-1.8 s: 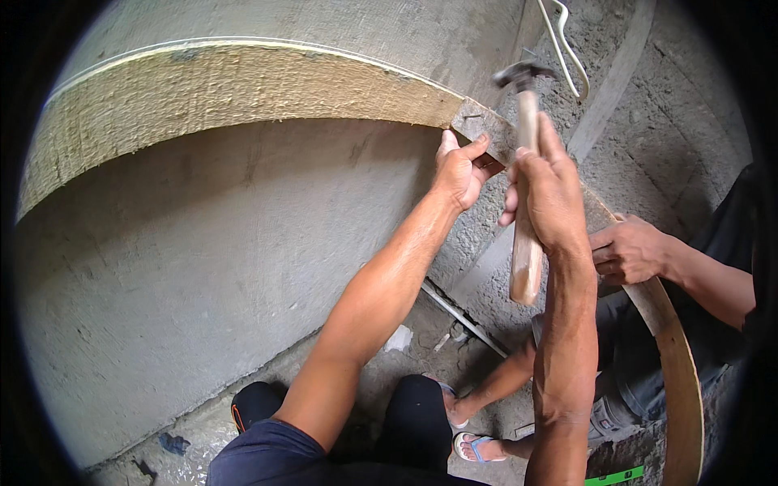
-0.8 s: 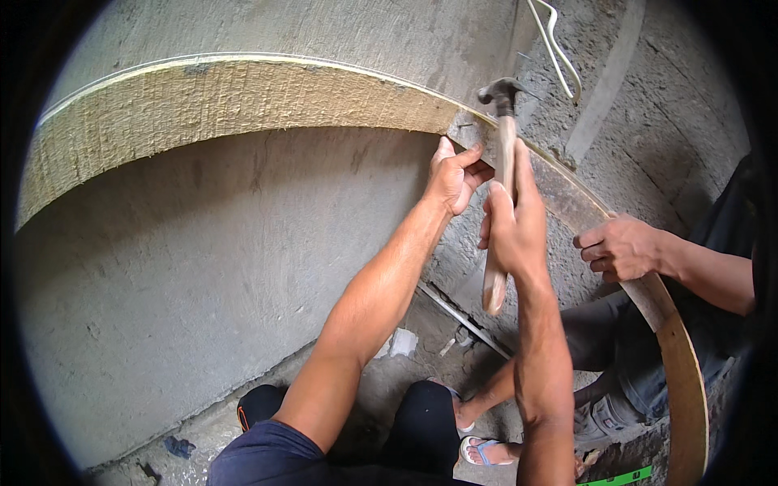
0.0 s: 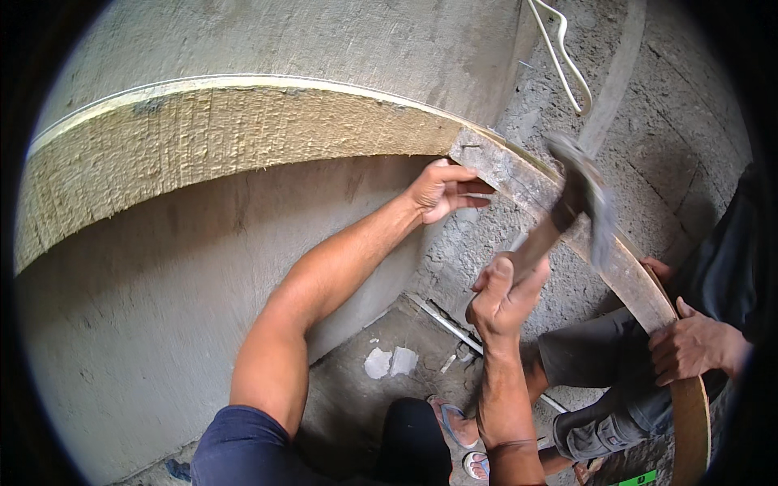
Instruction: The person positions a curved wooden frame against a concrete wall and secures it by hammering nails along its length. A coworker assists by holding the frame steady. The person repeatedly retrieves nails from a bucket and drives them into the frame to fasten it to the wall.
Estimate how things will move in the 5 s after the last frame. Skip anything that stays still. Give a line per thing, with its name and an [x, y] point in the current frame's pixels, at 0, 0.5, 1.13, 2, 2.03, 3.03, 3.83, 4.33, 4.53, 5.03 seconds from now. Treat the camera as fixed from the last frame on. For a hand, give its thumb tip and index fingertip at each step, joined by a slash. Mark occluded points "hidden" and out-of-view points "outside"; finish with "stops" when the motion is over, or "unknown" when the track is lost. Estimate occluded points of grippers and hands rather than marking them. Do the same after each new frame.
claw hammer with wooden handle: [547, 231] [540, 236] [519, 236] [507, 222] [522, 229] [530, 247] [485, 293] [419, 263] [480, 251] [463, 232]
short wooden crosspiece: [562, 209] [555, 206] [578, 226] [584, 228] [584, 228] [580, 231] [580, 224] [505, 94] [512, 48] [550, 85]
left hand: [472, 166]/[487, 172] [463, 136]/[487, 160] [470, 140]/[482, 148] [470, 138]/[480, 145] [470, 138]/[481, 144] [464, 136]/[476, 145] [476, 148]/[489, 124] [435, 140]/[443, 102] [416, 118]/[417, 76] [540, 95]/[494, 86]
right hand: [501, 261]/[528, 237] [493, 264]/[521, 243] [477, 254]/[508, 234] [484, 250]/[503, 237] [486, 249]/[502, 239] [476, 260]/[489, 245] [478, 311]/[484, 294] [411, 298]/[411, 279] [466, 266]/[469, 246] [460, 252]/[450, 232]

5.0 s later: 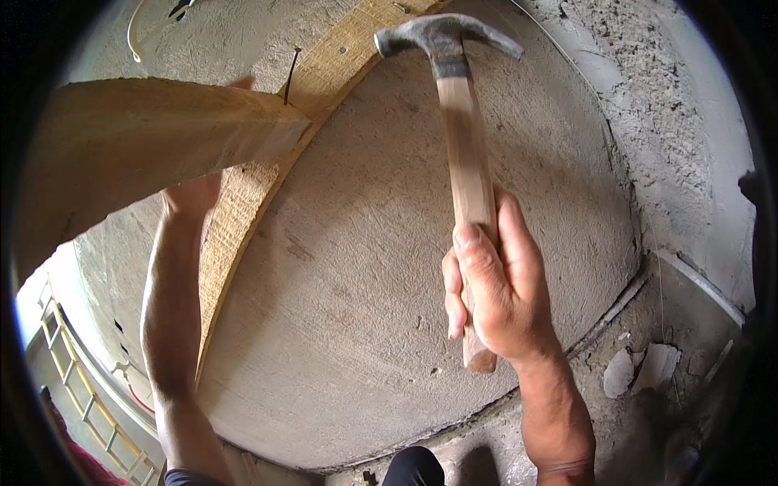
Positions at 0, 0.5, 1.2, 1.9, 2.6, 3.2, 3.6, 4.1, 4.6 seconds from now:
claw hammer with wooden handle: [468, 170] [462, 134] [631, 32] [592, 45] [515, 114] [447, 110] [609, 251] [496, 150] [410, 170]
short wooden crosspiece: [134, 140] [128, 148] [125, 175] [126, 155] [124, 134] [126, 147] [125, 139] [134, 131] [135, 130]
left hand: [153, 117]/[228, 73] [186, 64]/[287, 54] [212, 63]/[288, 72] [209, 57]/[290, 78] [195, 79]/[278, 71] [307, 148]/[273, 115] [310, 142]/[280, 114] [308, 141]/[270, 122] [315, 137]/[254, 84]
right hand: [462, 225]/[451, 189] [465, 201]/[474, 154] [575, 80]/[568, 60] [549, 88]/[547, 51] [493, 196]/[514, 109] [424, 210]/[468, 113] [493, 181]/[490, 156] [456, 184]/[447, 184] [414, 226]/[421, 215]

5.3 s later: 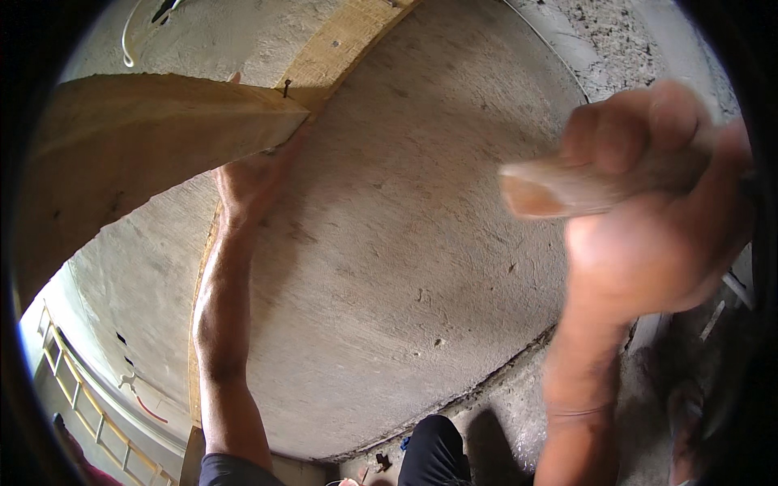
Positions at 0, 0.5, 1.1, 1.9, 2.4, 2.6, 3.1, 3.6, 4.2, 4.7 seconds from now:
claw hammer with wooden handle: [620, 180] [534, 185] [405, 153] [406, 146] [397, 150] [610, 115] [641, 125] [487, 236] [390, 133] [256, 182]
short wooden crosspiece: [134, 136] [139, 137] [132, 143] [126, 140] [118, 143] [128, 142] [135, 141] [200, 152] [128, 188] [128, 188]
left hand: [305, 129]/[243, 86] [306, 126]/[236, 83] [310, 123]/[252, 85] [310, 129]/[248, 83] [311, 130]/[248, 82] [308, 122]/[244, 82] [304, 125]/[252, 96] [302, 118]/[263, 106] [259, 193]/[234, 172] [255, 185]/[244, 177]
right hand: [491, 161]/[501, 125] [411, 189]/[415, 150] [404, 192]/[412, 176] [409, 190]/[423, 206] [408, 183]/[421, 202] [526, 134]/[501, 155] [475, 125]/[449, 151] [473, 281]/[483, 275] [416, 230]/[425, 166] [319, 267]/[338, 201]

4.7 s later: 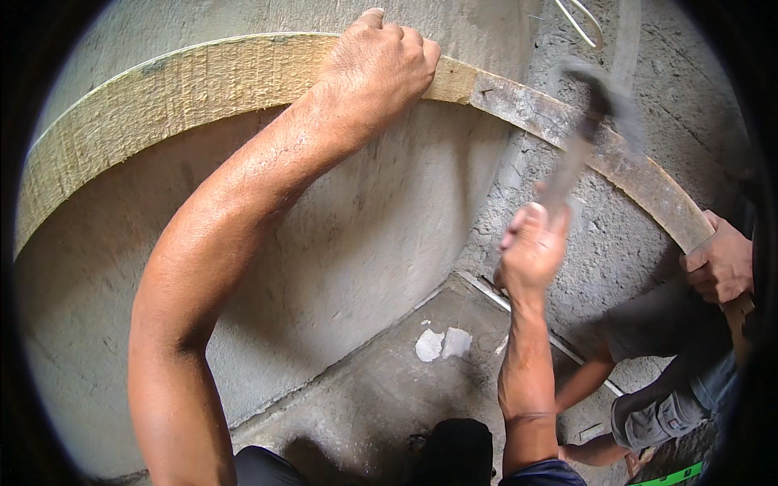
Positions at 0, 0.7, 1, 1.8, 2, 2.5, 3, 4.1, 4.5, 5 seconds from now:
claw hammer with wooden handle: [568, 173] [616, 319] [640, 222] [538, 170] [612, 323] [491, 173] [486, 167] [481, 246] [419, 321] [460, 358]
left hand: [401, 71]/[403, 55] [402, 63]/[405, 53] [405, 66]/[407, 54] [392, 66]/[403, 55] [394, 65]/[405, 54] [395, 67]/[405, 53] [400, 66]/[408, 56] [400, 59]/[405, 51] [399, 78]/[408, 55] [423, 138]/[429, 98]
right hand: [529, 206]/[541, 190] [529, 234]/[543, 206] [580, 236]/[574, 211] [504, 197]/[506, 198] [554, 254]/[542, 220] [470, 185]/[474, 181] [474, 182]/[468, 189] [453, 260]/[455, 258] [422, 328]/[420, 316] [465, 390]/[466, 398]

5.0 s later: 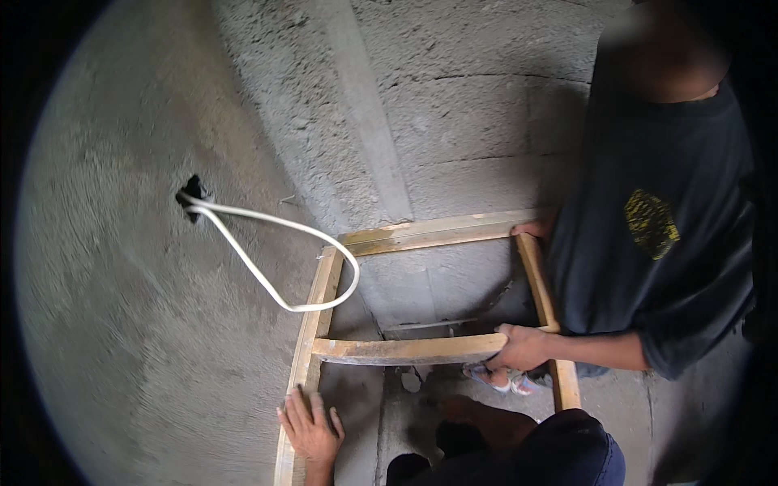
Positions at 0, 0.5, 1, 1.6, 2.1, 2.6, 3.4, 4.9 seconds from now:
claw hammer with wooden handle: [420, 417] [468, 449] outside outside outside outside outside [539, 468]
left hand: [330, 413]/[313, 395] [342, 417]/[332, 403] [351, 419]/[341, 403] [413, 479]/[407, 469] [452, 460]/[448, 450] [442, 420]/[440, 416] outside [556, 480]/[556, 476]
right hand: [439, 416]/[445, 416] [460, 465]/[469, 463] outside outside outside outside outside outside

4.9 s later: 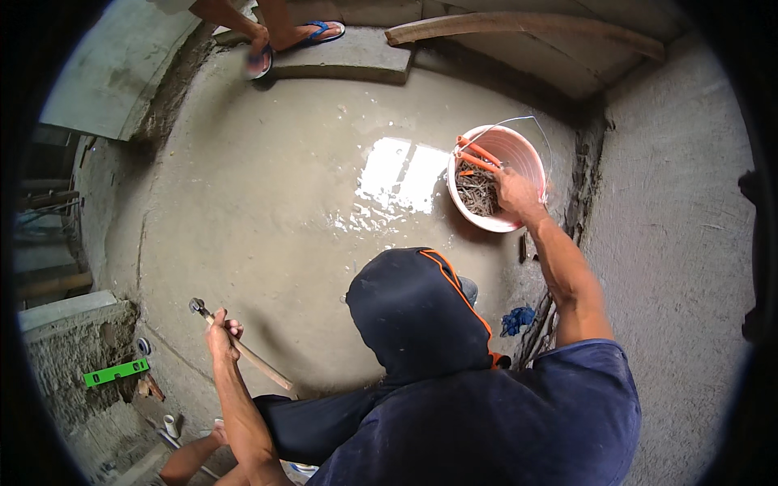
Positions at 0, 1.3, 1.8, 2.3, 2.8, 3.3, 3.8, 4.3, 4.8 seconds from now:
claw hammer with wooden handle: [241, 346] [233, 319] [227, 322] [231, 335] [238, 334] [239, 338] [239, 338] [225, 292] [219, 286]
long thin metal nail: hidden hidden hidden hidden hidden hidden hidden [436, 152] [458, 139]
left hand: [220, 309]/[223, 311] [212, 283]/[214, 282] [200, 284]/[204, 284] [201, 298]/[206, 299] [208, 298]/[212, 298] [209, 300]/[213, 302] [207, 301]/[211, 303] [185, 259]/[196, 248] [185, 252]/[195, 240]
right hand: [503, 184]/[502, 181] [496, 182]/[498, 191] [522, 187]/[523, 184] [511, 180]/[512, 175] [512, 195]/[514, 195] [499, 202]/[500, 203] [494, 193]/[499, 190] [434, 141]/[444, 152] [463, 152]/[473, 145]

